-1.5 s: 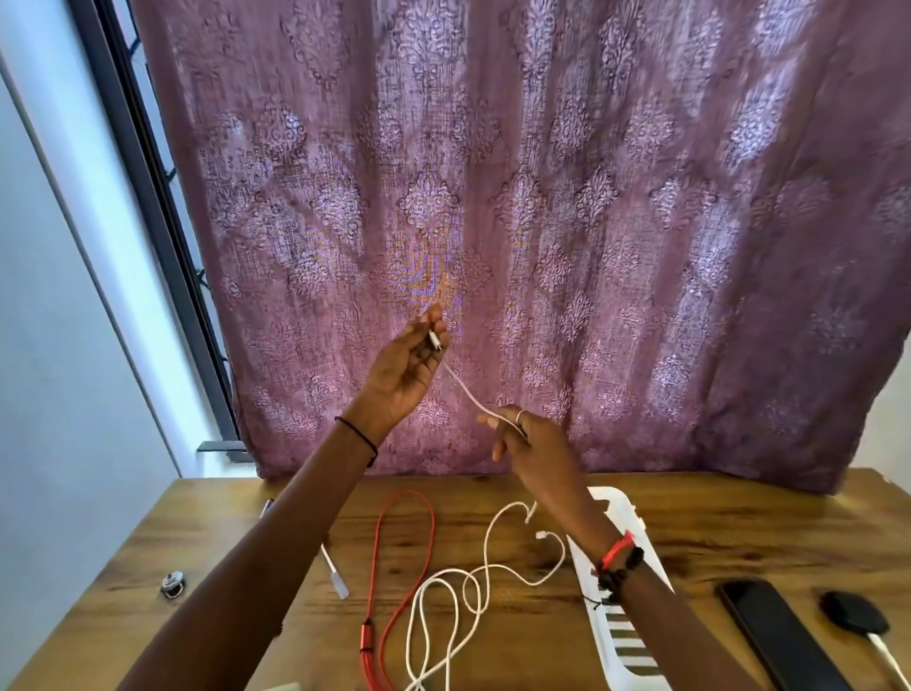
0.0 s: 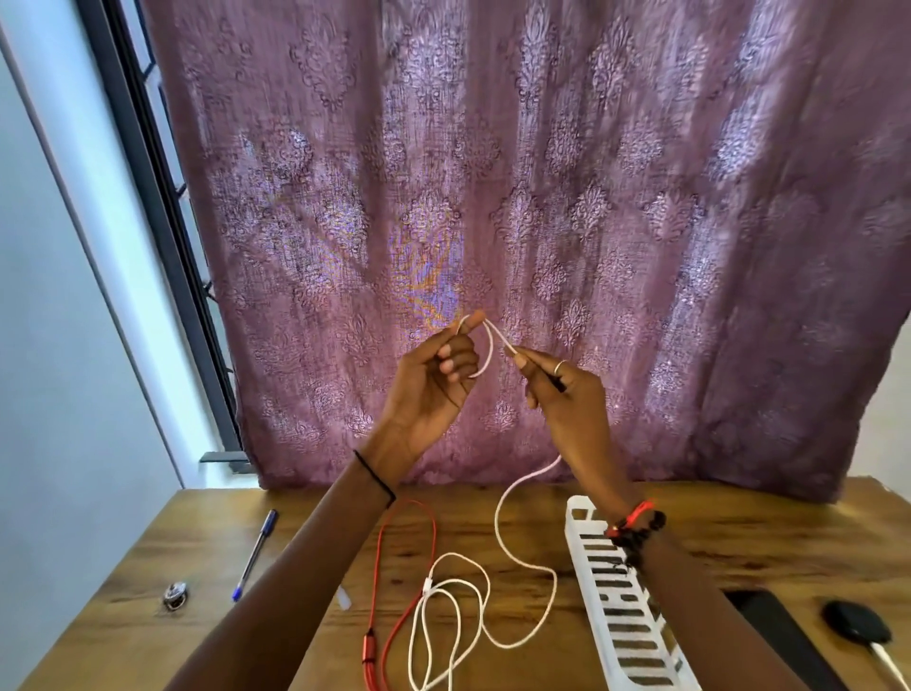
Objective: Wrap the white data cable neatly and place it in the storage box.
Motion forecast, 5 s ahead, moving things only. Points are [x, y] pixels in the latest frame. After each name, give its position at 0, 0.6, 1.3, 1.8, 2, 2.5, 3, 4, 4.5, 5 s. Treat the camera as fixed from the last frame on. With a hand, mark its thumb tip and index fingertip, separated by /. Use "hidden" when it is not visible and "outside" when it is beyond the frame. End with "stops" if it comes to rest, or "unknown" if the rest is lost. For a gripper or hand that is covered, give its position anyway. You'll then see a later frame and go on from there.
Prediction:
white data cable: [498, 339] [479, 399] [492, 351] [487, 357] [486, 355] [489, 374] [510, 370] [554, 404] [526, 404] [514, 398]
left hand: [461, 330]/[492, 315] [481, 330]/[490, 319] [478, 348]/[512, 352] [457, 339]/[486, 331] [456, 344]/[487, 330] [478, 344]/[494, 334] [515, 380]/[516, 400] [533, 386]/[566, 390] [510, 389]/[536, 378] [514, 386]/[531, 391]
right hand: [522, 357]/[513, 338] [482, 412]/[485, 408] [516, 332]/[503, 322] [506, 348]/[491, 329] [504, 372]/[491, 351] [502, 419]/[498, 421] [526, 435]/[516, 431] [575, 382]/[560, 376] [548, 421]/[535, 402] [533, 462]/[519, 463]

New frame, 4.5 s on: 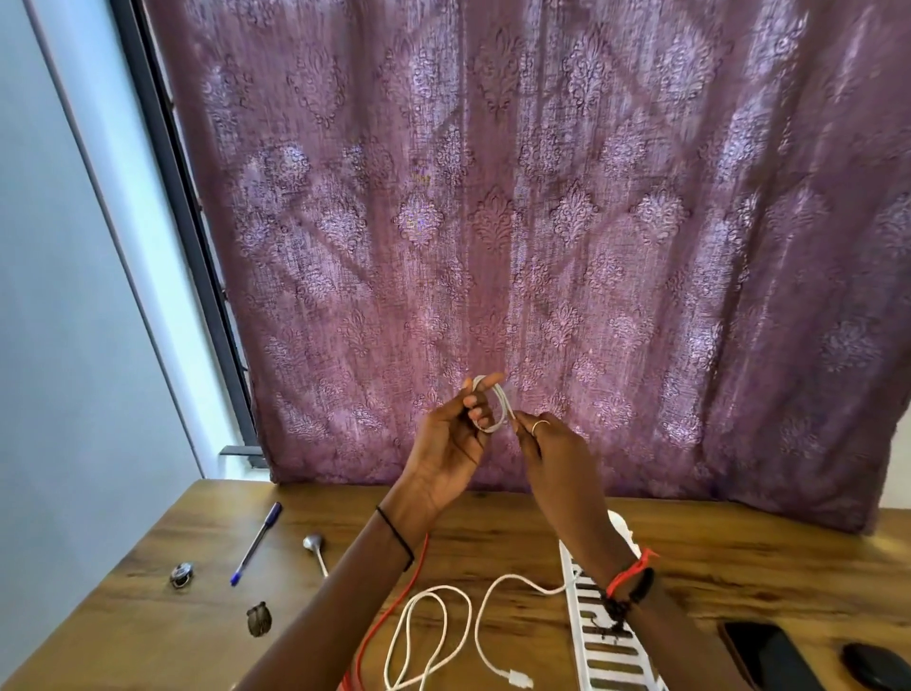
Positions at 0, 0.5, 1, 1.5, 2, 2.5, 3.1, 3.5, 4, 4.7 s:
white data cable: [495, 406] [485, 401] [498, 428] [512, 438] [498, 448] [497, 443] [497, 452] [497, 450] [509, 444] [494, 450]
left hand: [477, 390]/[503, 380] [485, 389]/[501, 393] [490, 439]/[497, 452] [502, 442]/[519, 449] [483, 442]/[501, 433] [480, 434]/[499, 426] [483, 433]/[505, 431] [485, 430]/[504, 435] [494, 427]/[512, 423] [478, 436]/[487, 419]
right hand: [518, 424]/[509, 406] [501, 465]/[490, 466] [519, 451]/[506, 438] [537, 430]/[516, 424] [525, 430]/[525, 424] [500, 433]/[500, 421] [508, 433]/[499, 428] [511, 443]/[509, 423] [504, 431]/[524, 411] [525, 450]/[513, 445]

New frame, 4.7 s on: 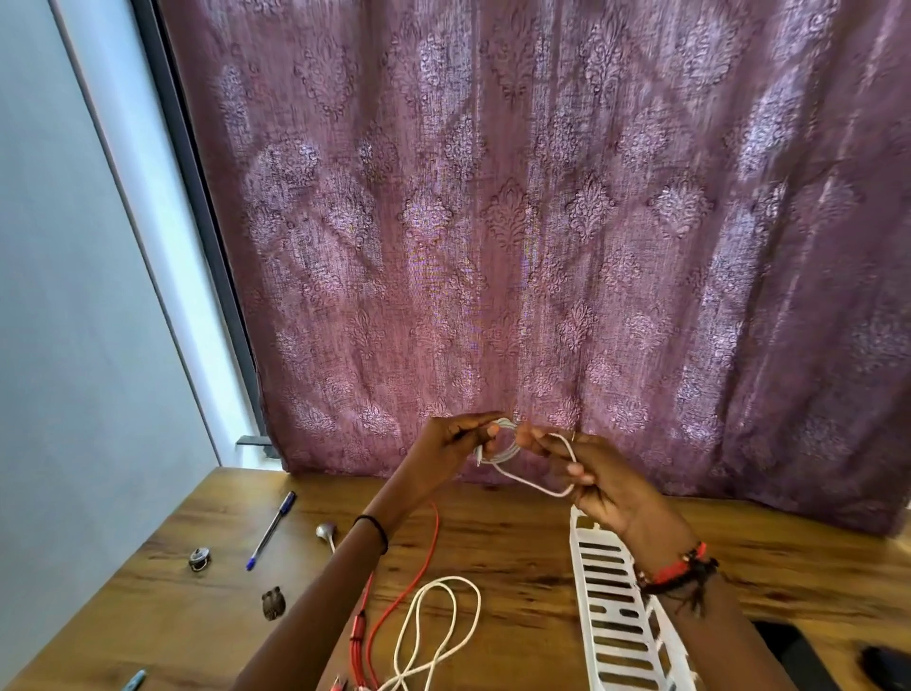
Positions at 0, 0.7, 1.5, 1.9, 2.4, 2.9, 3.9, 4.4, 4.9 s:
white data cable: [504, 443] [490, 455] [503, 472] [508, 485] [495, 487] [510, 490] [498, 504] [496, 508] [494, 499]
left hand: [488, 429]/[497, 411] [482, 438]/[494, 421] [483, 467]/[500, 461] [494, 482]/[513, 489] [480, 495]/[486, 491] [495, 489]/[500, 489] [481, 514]/[483, 503] [469, 515]/[484, 493] [476, 507]/[481, 495]
right hand: [535, 443]/[523, 437] [536, 468]/[541, 471] [507, 468]/[514, 467] [522, 477]/[531, 472] [502, 484]/[500, 480] [507, 502]/[517, 460] [531, 501]/[515, 499] [527, 510]/[515, 502] [530, 499]/[529, 505]

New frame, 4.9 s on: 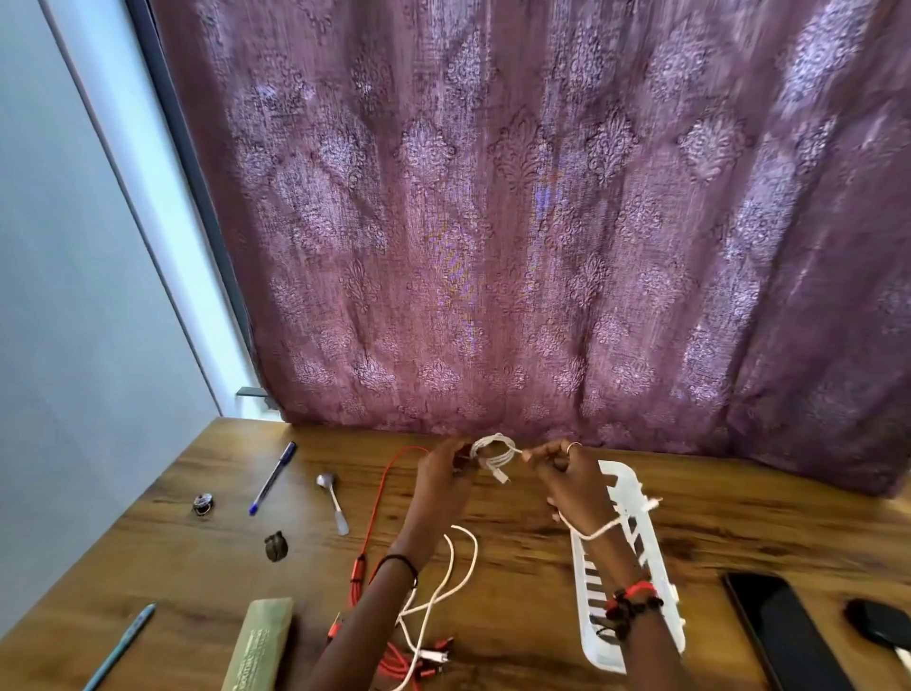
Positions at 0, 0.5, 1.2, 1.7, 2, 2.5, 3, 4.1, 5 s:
white data cable: [494, 453] [494, 448] [505, 458] [499, 465] [499, 467] [487, 450] [491, 460] [497, 495] [500, 464]
left hand: [475, 461]/[480, 449] [495, 470]/[499, 459] [490, 447]/[518, 447] [493, 467]/[506, 481] [495, 470]/[511, 474] [484, 459]/[497, 459] [491, 473]/[500, 463] [498, 471]/[509, 457] [483, 450]/[493, 449]
right hand: [530, 454]/[529, 460] [525, 452]/[524, 451] [512, 448]/[520, 449] [514, 457]/[519, 463] [510, 465]/[509, 449] [503, 459]/[528, 451] [520, 459]/[515, 443] [514, 470]/[503, 464] [502, 454]/[507, 436]

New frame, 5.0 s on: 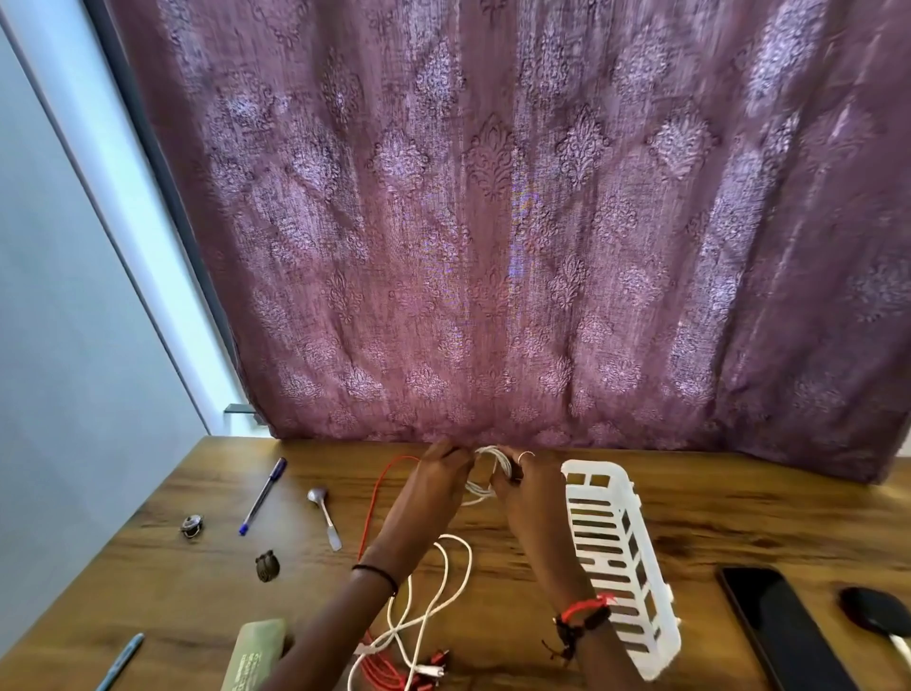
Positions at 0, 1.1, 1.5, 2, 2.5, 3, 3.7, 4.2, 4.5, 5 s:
white data cable: [488, 472] [494, 466] [482, 462] [477, 464] [488, 459] [488, 457] [497, 461] [483, 446] [484, 460] [512, 501]
left hand: [470, 459]/[480, 457] [478, 457]/[490, 441] [459, 448]/[470, 435] [463, 461]/[470, 447] [474, 458]/[478, 429] [475, 465]/[487, 463] [482, 461]/[491, 444] [484, 464]/[476, 454] [477, 462]/[478, 458] [489, 490]/[494, 489]
right hand: [490, 461]/[494, 442] [501, 461]/[510, 446] [506, 460]/[491, 449] [506, 475]/[493, 454] [530, 456]/[527, 453] [501, 451]/[507, 446] [501, 468]/[499, 444] [469, 469]/[488, 444] [491, 470]/[507, 437] [529, 474]/[527, 449]

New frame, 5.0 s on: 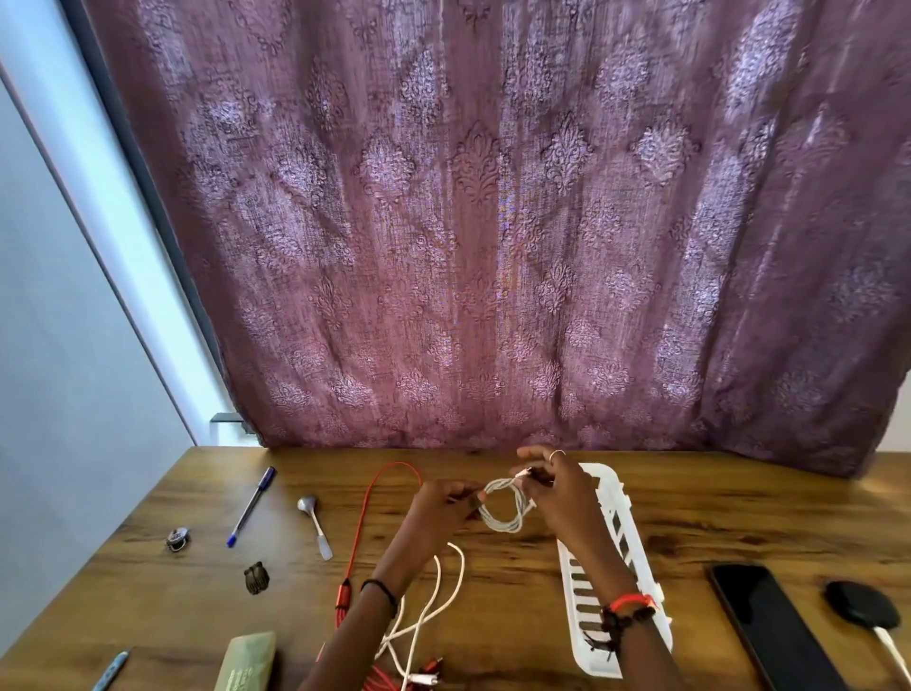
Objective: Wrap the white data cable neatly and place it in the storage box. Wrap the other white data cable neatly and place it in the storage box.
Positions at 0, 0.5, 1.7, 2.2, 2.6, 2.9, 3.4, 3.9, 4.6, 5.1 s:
white data cable: [504, 504] [528, 498] [581, 499] [573, 511] [566, 522] [566, 522] [566, 522] [566, 522] [566, 522] hidden
white data cable: [426, 607] [426, 607] [426, 607] [426, 607] [426, 607] [370, 609] [322, 536] [335, 492] [328, 530] [297, 510]
left hand: [480, 495]/[486, 493] [512, 514]/[522, 520] [571, 550]/[564, 538] [562, 587]/[556, 576] [393, 574]/[397, 572] [394, 587]/[399, 594] [421, 539]/[431, 558] [377, 531]/[392, 501] [407, 553]/[420, 527] [422, 481]/[427, 503]
right hand: [520, 477]/[517, 452] [544, 497]/[559, 490] [607, 493]/[599, 481] [545, 498]/[537, 498] [467, 551]/[463, 556] [413, 628]/[419, 628] [438, 519]/[435, 523] [491, 502]/[489, 501] [459, 504]/[442, 496] [417, 500]/[396, 507]

